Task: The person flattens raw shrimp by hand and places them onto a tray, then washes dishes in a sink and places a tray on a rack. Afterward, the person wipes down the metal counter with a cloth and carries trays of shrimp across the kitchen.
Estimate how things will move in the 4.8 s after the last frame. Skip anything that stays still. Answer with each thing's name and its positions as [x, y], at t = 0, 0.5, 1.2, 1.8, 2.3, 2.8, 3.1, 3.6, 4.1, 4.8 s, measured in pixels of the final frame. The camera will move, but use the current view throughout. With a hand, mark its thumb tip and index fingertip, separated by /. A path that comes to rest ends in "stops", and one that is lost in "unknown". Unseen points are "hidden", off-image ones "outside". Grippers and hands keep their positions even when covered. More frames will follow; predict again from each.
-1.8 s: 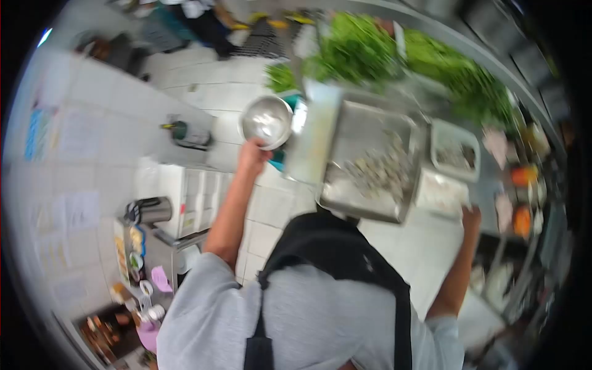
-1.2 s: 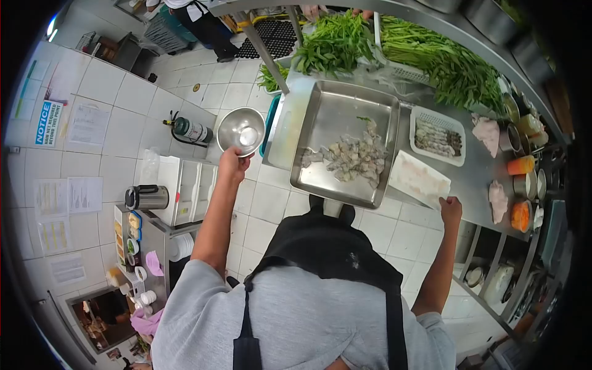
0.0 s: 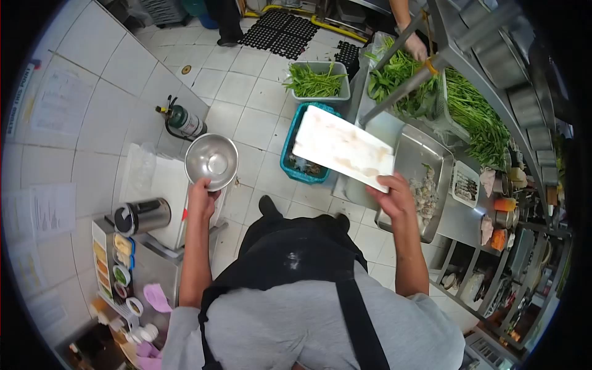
small steel bowl: [212, 161] [183, 117] [177, 60] outside outside outside outside outside outside outside
white rectangular tray: [343, 148] [308, 136] [306, 76] [302, 27] outside outside outside outside outside outside
left hand: [208, 178]/[210, 173] [176, 125]/[180, 125] [168, 59]/[171, 61] outside outside outside outside outside outside outside
right hand: [379, 179]/[375, 163] [318, 142]/[316, 140] [330, 126]/[332, 130] [307, 24]/[315, 25] outside outside outside outside outside outside

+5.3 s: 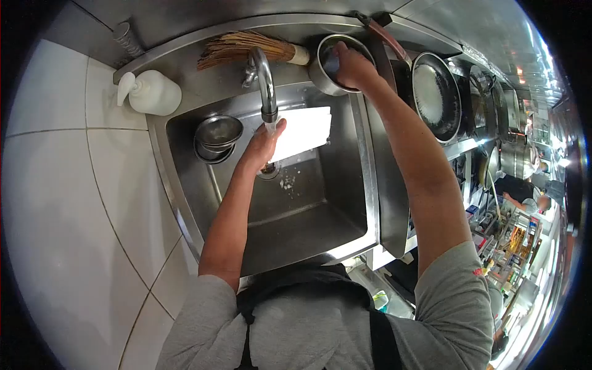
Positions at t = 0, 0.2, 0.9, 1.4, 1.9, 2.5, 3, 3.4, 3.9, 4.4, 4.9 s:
white rectangular tray: [298, 133] [292, 133] [277, 172] [279, 166] [295, 159] [290, 138] [268, 145] [256, 158] [296, 144] [287, 136] [269, 145]
blue and green sponge: [333, 63] [344, 58] [289, 141] [294, 153] [307, 184] [340, 64] stops
left hand: [280, 123]/[276, 123] [273, 124]/[276, 126] [246, 164]/[265, 161] [252, 163]/[269, 161] [259, 160]/[262, 156] [278, 135]/[274, 126] [246, 157]/[244, 145] [226, 168]/[228, 160] [273, 135]/[245, 120] [242, 140]/[255, 140] [231, 152]/[240, 151]
right hand: [341, 69]/[338, 51] [343, 76]/[348, 54] [288, 154]/[289, 136] [294, 166]/[296, 149] [323, 157]/[302, 155] [330, 79]/[333, 66] [236, 126]/[237, 122] [280, 118]/[284, 123] [324, 128]/[324, 133] [260, 146]/[272, 122] [247, 167]/[259, 135]

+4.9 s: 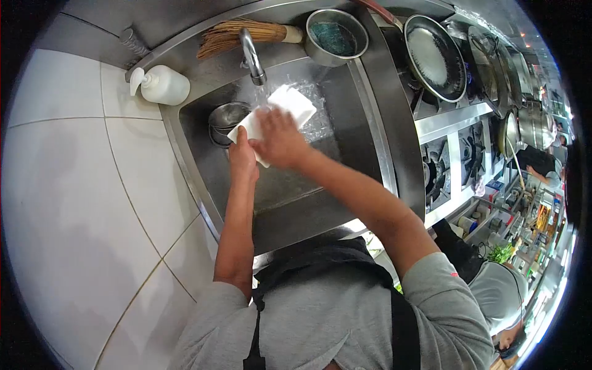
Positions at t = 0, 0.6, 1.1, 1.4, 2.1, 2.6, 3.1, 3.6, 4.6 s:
white rectangular tray: [275, 118] [285, 114] [280, 109] [264, 118] [278, 108] [271, 184] [327, 224] [367, 209] outside
left hand: [239, 128]/[249, 128] [253, 115]/[245, 113] [257, 103]/[282, 106] [250, 124]/[250, 117] [283, 115]/[277, 105] [266, 189]/[260, 178] [332, 260]/[336, 243] [349, 309]/[333, 303] outside
right hand: [254, 140]/[264, 110] [313, 100]/[313, 104] [274, 137]/[277, 113] [260, 129]/[262, 108] [243, 64]/[239, 57] [312, 123]/[312, 108] [333, 199]/[323, 206] [382, 208]/[372, 196] outside

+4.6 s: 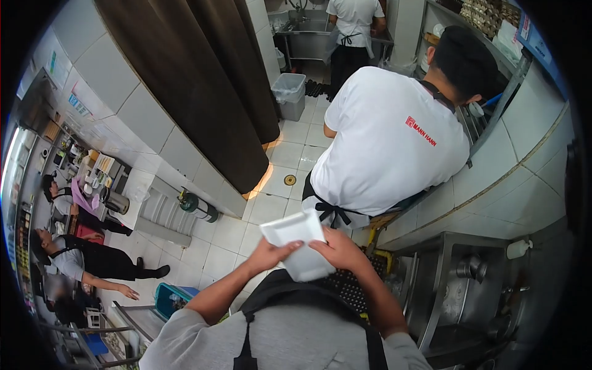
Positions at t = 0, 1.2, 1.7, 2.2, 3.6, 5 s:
white rectangular tray: [298, 244] [253, 118] [270, 79] [311, 57] [378, 50] [399, 40]
left hand: [299, 243]/[299, 230] [249, 122]/[253, 125] [267, 82]/[270, 86] [311, 61]/[313, 66] [318, 48]/[318, 52] [326, 52]/[326, 54]
right hand: [312, 243]/[311, 230] [259, 122]/[258, 114] [279, 80]/[277, 75] [311, 54]/[312, 53] [377, 48]/[380, 51] [402, 40]/[402, 42]

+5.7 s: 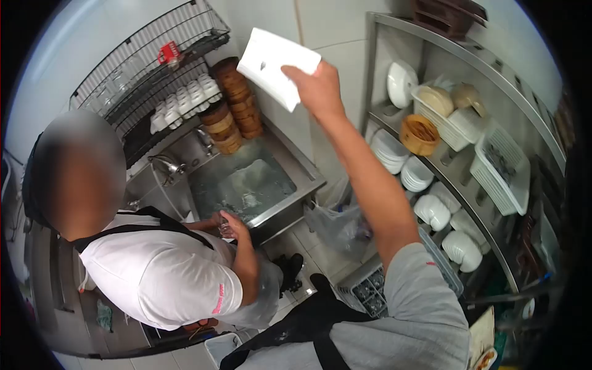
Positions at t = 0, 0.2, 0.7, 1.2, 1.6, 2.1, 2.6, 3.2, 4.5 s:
white rectangular tray: [278, 68] [244, 23] [208, 14] [208, 27] hidden hidden hidden hidden hidden
left hand: [249, 334]/[249, 332] [245, 333]/[244, 331] [256, 348]/[254, 347] [276, 363]/[274, 361] outside outside outside outside unknown
right hand: [287, 67]/[289, 63] [245, 19]/[250, 17] [206, 15]/[213, 12] [211, 23]/[216, 14] [219, 22]/[222, 15] [207, 17]/outside [99, 355]/[60, 311] outside unknown

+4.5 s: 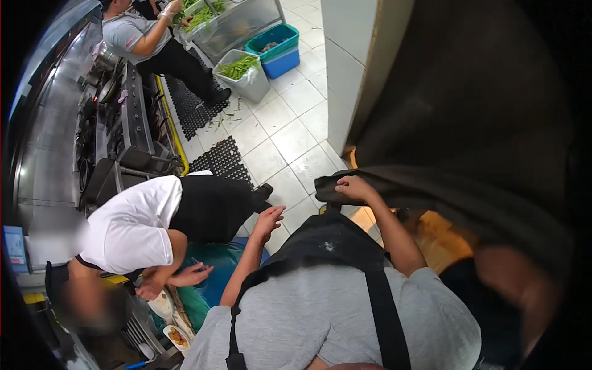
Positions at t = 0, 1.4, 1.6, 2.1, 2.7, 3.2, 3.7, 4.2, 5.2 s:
left hand: [281, 208]/[285, 207] [230, 80]/[231, 81] [234, 75]/[236, 76] outside outside outside outside outside outside
right hand: [335, 188]/[339, 182] [323, 81]/[323, 89] [326, 59]/[326, 67] [330, 3]/[332, 9] outside outside outside outside outside

